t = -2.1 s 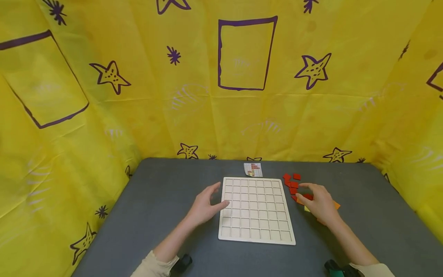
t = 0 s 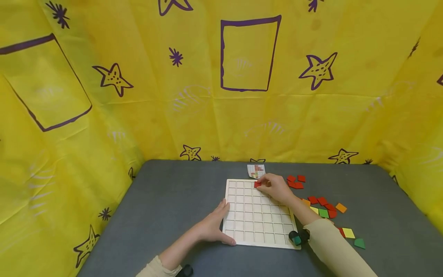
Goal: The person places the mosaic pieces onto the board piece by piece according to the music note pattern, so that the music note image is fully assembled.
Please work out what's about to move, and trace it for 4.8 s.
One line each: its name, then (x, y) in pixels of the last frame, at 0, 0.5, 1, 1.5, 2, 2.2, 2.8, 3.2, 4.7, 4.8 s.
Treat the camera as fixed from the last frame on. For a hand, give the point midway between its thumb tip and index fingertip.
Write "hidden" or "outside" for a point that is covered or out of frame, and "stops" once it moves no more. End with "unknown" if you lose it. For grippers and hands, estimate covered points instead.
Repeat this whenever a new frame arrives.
red triangle tile: (293, 185) (293, 185) (293, 185) (293, 185) (293, 187) (293, 187) (289, 184) (270, 182) (263, 185) (263, 185)
right hand: (256, 187) (256, 187) (290, 181) (292, 187) (295, 189) (294, 189) (288, 187) (270, 187) (295, 177) (300, 179)

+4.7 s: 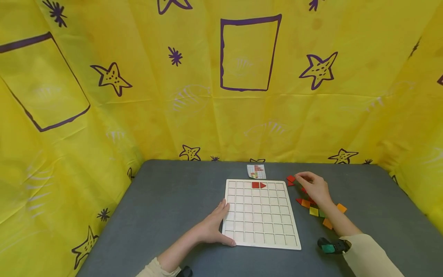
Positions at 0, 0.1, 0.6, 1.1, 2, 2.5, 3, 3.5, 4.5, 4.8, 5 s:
red square tile: (304, 190) (304, 190) (305, 189) (298, 186) (260, 191) (255, 192) stops
right hand: (295, 177) (300, 180) (306, 193) (298, 188) (259, 193) (255, 195) (263, 188) (292, 179) (300, 181) stops

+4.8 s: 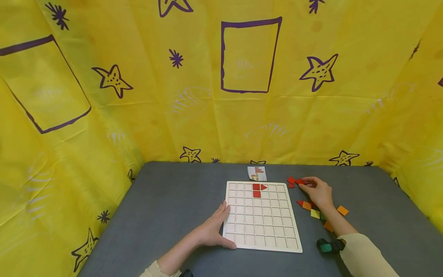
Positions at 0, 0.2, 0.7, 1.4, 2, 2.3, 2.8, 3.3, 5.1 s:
red square tile: (300, 182) (301, 182) (289, 185) (268, 193) stops
red triangle tile: (291, 185) (291, 185) (291, 185) (291, 185) (291, 185) (291, 185) (291, 185) (291, 186) (273, 194)
right hand: (301, 183) (301, 183) (289, 186) (267, 195) (265, 196) (271, 191) (291, 187) (290, 187) (271, 197)

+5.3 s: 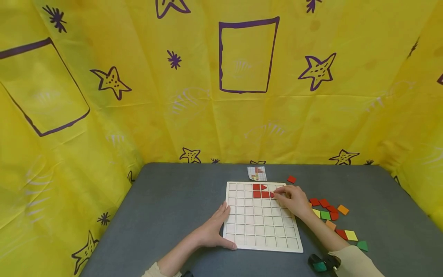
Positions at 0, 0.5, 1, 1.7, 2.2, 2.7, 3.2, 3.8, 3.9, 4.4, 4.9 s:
red square tile: (291, 179) (291, 179) (291, 179) (291, 179) (285, 180) (268, 195) (257, 202) stops
right hand: (273, 196) (285, 186) (293, 181) (292, 181) (286, 182) (267, 197) (257, 206) (258, 207) (261, 206) (287, 201) (313, 202)

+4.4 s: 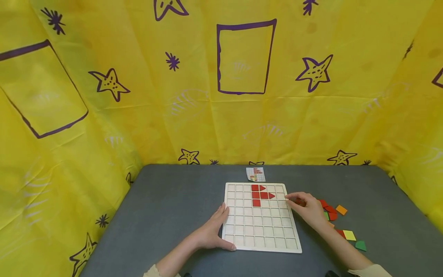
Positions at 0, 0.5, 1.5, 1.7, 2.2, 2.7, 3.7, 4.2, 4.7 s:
red square tile: (312, 202) (312, 201) (304, 198) (296, 198) (275, 202) (265, 203) stops
right hand: (286, 202) (311, 202) (304, 200) (297, 200) (276, 205) (266, 206) (295, 203) (321, 205) (323, 206)

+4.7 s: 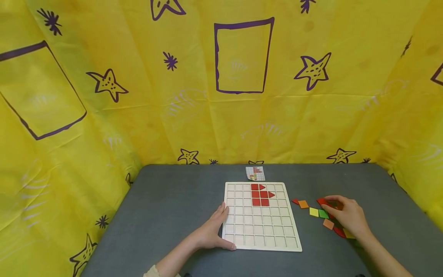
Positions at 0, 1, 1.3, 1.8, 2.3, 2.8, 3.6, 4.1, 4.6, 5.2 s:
red square tile: (321, 201) (321, 201) (307, 199) (277, 202) (273, 202) stops
right hand: (323, 205) (321, 205) (306, 202) (277, 205) (274, 205) (277, 203) (297, 200) stops

